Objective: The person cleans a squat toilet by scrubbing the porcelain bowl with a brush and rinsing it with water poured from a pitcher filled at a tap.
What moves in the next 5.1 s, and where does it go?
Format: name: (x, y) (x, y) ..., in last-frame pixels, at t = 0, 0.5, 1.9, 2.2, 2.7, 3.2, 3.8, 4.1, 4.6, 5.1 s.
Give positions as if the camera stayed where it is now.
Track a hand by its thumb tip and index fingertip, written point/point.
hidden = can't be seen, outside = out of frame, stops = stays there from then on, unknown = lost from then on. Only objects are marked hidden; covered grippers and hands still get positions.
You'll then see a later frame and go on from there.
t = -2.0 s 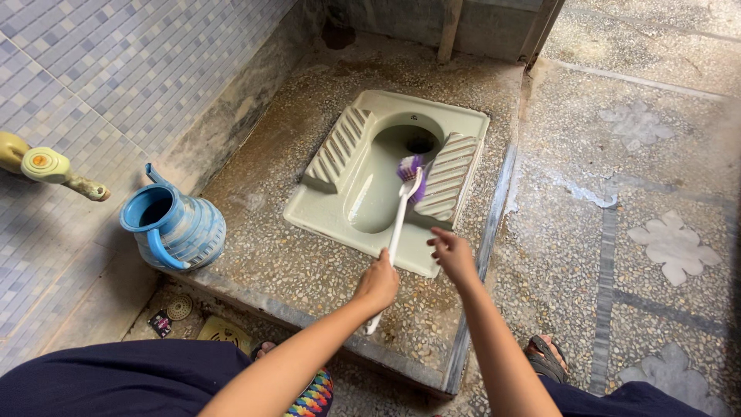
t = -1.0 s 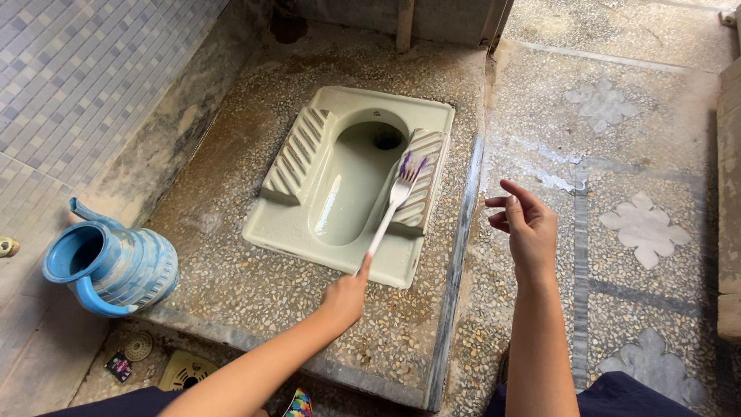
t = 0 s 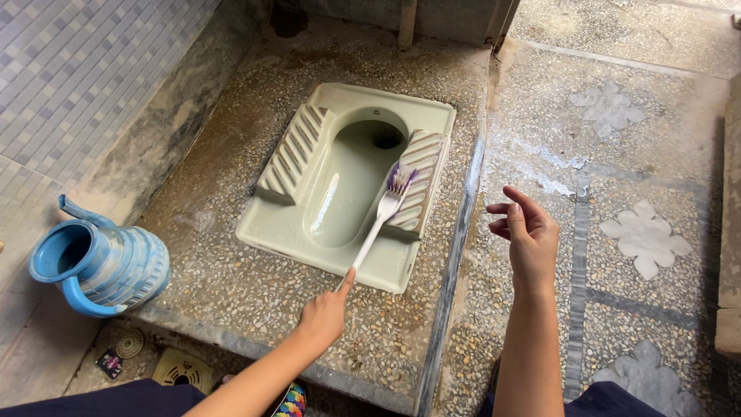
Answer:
white toilet brush with purple bristles: (375, 231) (406, 166) (374, 200) (393, 164) (384, 221) (384, 209) (407, 174) (378, 211) (308, 294) (314, 275)
left hand: (336, 308)/(349, 262) (382, 217)/(391, 188) (350, 265)/(359, 225) (375, 218)/(381, 187) (350, 280)/(363, 246) (352, 266)/(366, 231) (380, 225)/(393, 194) (347, 265)/(362, 232) (233, 335)/(280, 307) (254, 309)/(289, 290)
right hand: (513, 203)/(506, 188) (529, 204)/(522, 188) (505, 203)/(500, 188) (505, 202)/(499, 188) (501, 201)/(495, 187) (507, 203)/(500, 188) (499, 200)/(494, 184) (503, 198)/(497, 183) (499, 199)/(491, 183) (470, 208)/(463, 190)

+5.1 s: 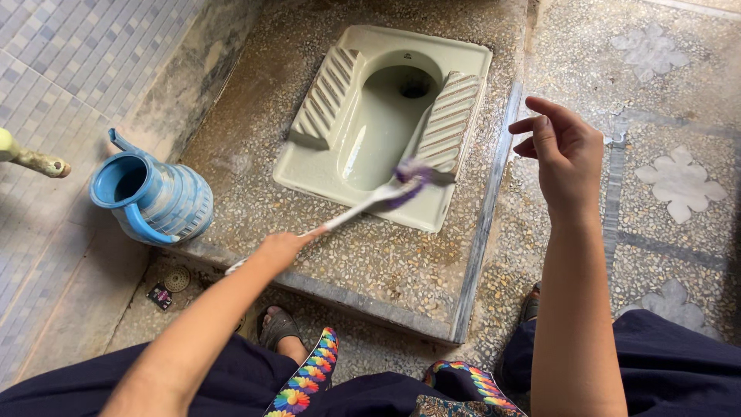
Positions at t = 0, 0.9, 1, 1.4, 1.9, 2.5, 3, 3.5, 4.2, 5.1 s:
white toilet brush with purple bristles: (351, 213) (392, 253) (404, 250) (452, 211) (502, 203) (488, 191) (482, 209) (478, 202) (504, 181) (541, 114)
left hand: (295, 244)/(327, 227) (335, 282)/(365, 267) (351, 281)/(382, 261) (450, 259)/(432, 226) (389, 254)/(389, 233) (362, 256)/(373, 231) (347, 257)/(358, 233) (338, 239)/(347, 203) (254, 63)/(305, 63) outside/(317, 12)
right hand: (537, 117)/(528, 101) (515, 129)/(506, 110) (514, 129)/(504, 111) (465, 201)/(470, 221) (509, 207)/(499, 216) (485, 205)/(484, 221) (482, 219)/(479, 237) (477, 207)/(474, 227) (505, 193)/(506, 212) (562, 135)/(559, 128)

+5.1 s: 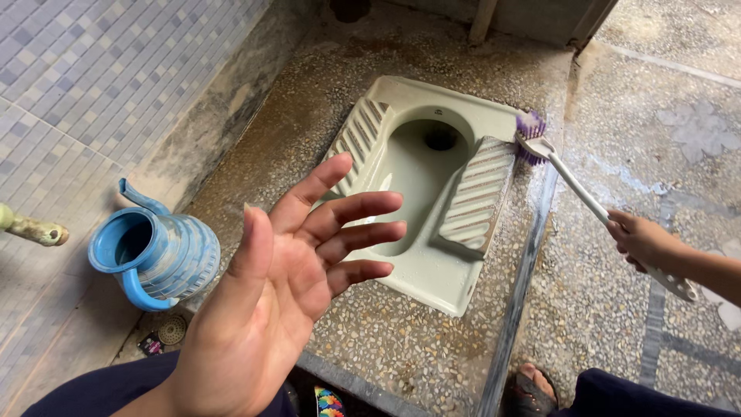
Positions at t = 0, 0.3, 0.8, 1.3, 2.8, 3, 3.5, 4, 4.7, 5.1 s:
white toilet brush with purple bristles: (586, 198) (585, 168) (590, 161) (538, 164) (565, 116) (502, 124) (472, 126) (417, 134) (454, 117) (456, 119)
left hand: (249, 201)/(354, 163) (269, 172)/(362, 148) (284, 139)/(367, 131) (275, 130)/(355, 117) (308, 117)/(381, 105) (316, 113)/(387, 103) (304, 117)/(378, 105) (290, 118)/(365, 108) (282, 112)/(357, 98) (292, 104)/(364, 97)
right hand: (610, 228)/(606, 216) (595, 199)/(597, 194) (603, 198)/(600, 193) (575, 190)/(576, 191) (549, 140)/(556, 145) (503, 147)/(509, 153) (477, 149)/(483, 155) (447, 152)/(450, 152) (477, 144)/(476, 138) (476, 151)/(485, 147)

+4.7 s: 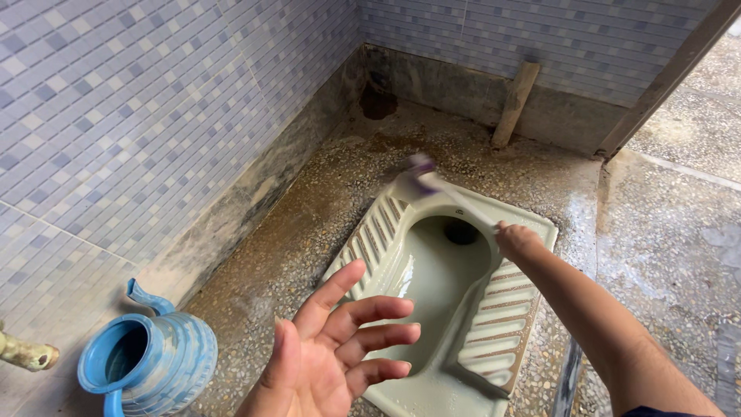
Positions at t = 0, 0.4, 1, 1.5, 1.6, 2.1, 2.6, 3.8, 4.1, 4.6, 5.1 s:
white toilet brush with purple bristles: (469, 210) (471, 212) (486, 221) (511, 235) (507, 251) (514, 209) (511, 211) (582, 253) (608, 281) (576, 272) (512, 285)
left hand: (273, 316)/(359, 267) (283, 312)/(367, 264) (280, 309)/(361, 263) (288, 316)/(374, 260) (292, 322)/(378, 262) (294, 331)/(384, 265) (293, 330)/(378, 263) (261, 366)/(352, 292) (230, 370)/(321, 298) (214, 414)/(324, 307) outside/(249, 364)
right hand: (492, 240)/(491, 232) (491, 246)/(500, 242) (513, 247)/(524, 253) (561, 237)/(547, 237) (562, 242)/(547, 241) (546, 208)/(555, 200) (532, 199)/(545, 193) (618, 273)/(631, 288) (643, 314)/(672, 340) (607, 302)/(635, 321) (544, 313)/(534, 296)

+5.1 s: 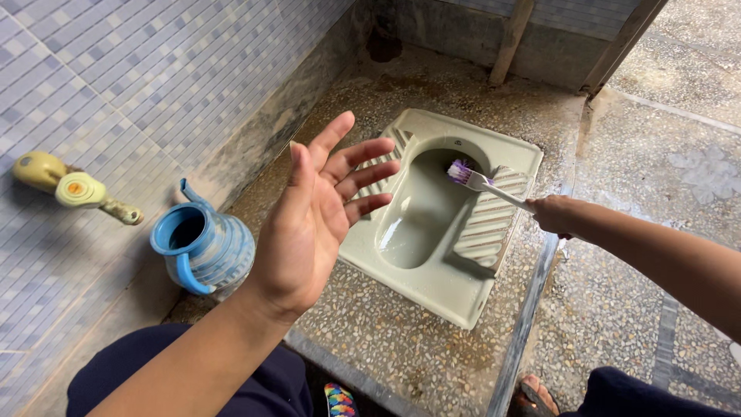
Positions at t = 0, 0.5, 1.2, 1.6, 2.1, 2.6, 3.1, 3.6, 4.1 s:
white toilet brush with purple bristles: (509, 198) (512, 190) (480, 140) (445, 139) (436, 149) (464, 156) (385, 245) (388, 234) (380, 209)
left hand: (290, 143)/(350, 113) (273, 151)/(333, 120) (362, 128)/(402, 124) (382, 107)/(416, 109) (368, 109)/(403, 109) (280, 140)/(334, 120) (156, 164)/(258, 127) (71, 167)/(207, 121) (65, 145)/(206, 105)
right hand: (536, 216)/(528, 206) (543, 189)/(522, 186) (499, 140)/(505, 134) (465, 134)/(470, 126) (454, 143)/(461, 138) (499, 165)/(514, 177) (404, 275)/(403, 251) (402, 272)/(405, 251) (386, 231)/(388, 228)

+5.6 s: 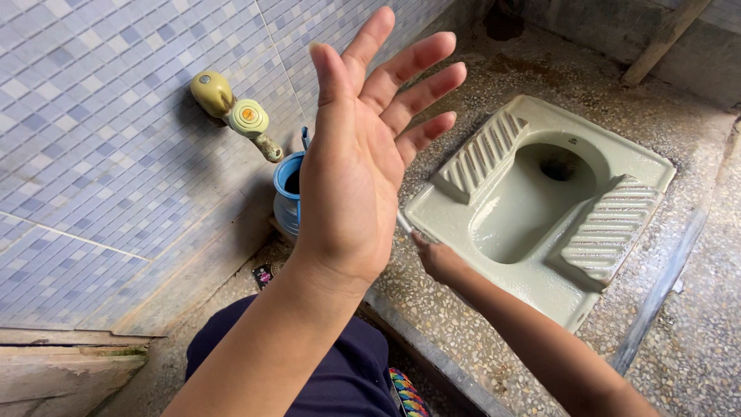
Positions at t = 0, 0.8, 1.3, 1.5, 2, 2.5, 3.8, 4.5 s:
white toilet brush with purple bristles: (405, 224) (466, 165) (463, 153) (415, 170) (460, 146) (473, 163) (504, 270) (534, 297)
blue plastic pitcher with spout: (289, 193) (289, 193) (289, 193) (289, 193) (289, 193) (289, 193) (317, 191) (432, 234)
left hand: (306, 36)/(391, 4) (330, 8)/outside (393, 64)/(448, 98) (365, 60)/(410, 86) (368, 57)/(408, 83) (366, 55)/(405, 79) (325, 192)/(317, 200) (463, 193)/(443, 190)
right hand: (429, 243)/(417, 228) (467, 192)/(466, 177) (466, 178)/(471, 168) (435, 197)/(432, 183) (464, 177)/(464, 163) (473, 189)/(471, 184) (535, 293)/(499, 282) (548, 331)/(526, 315)

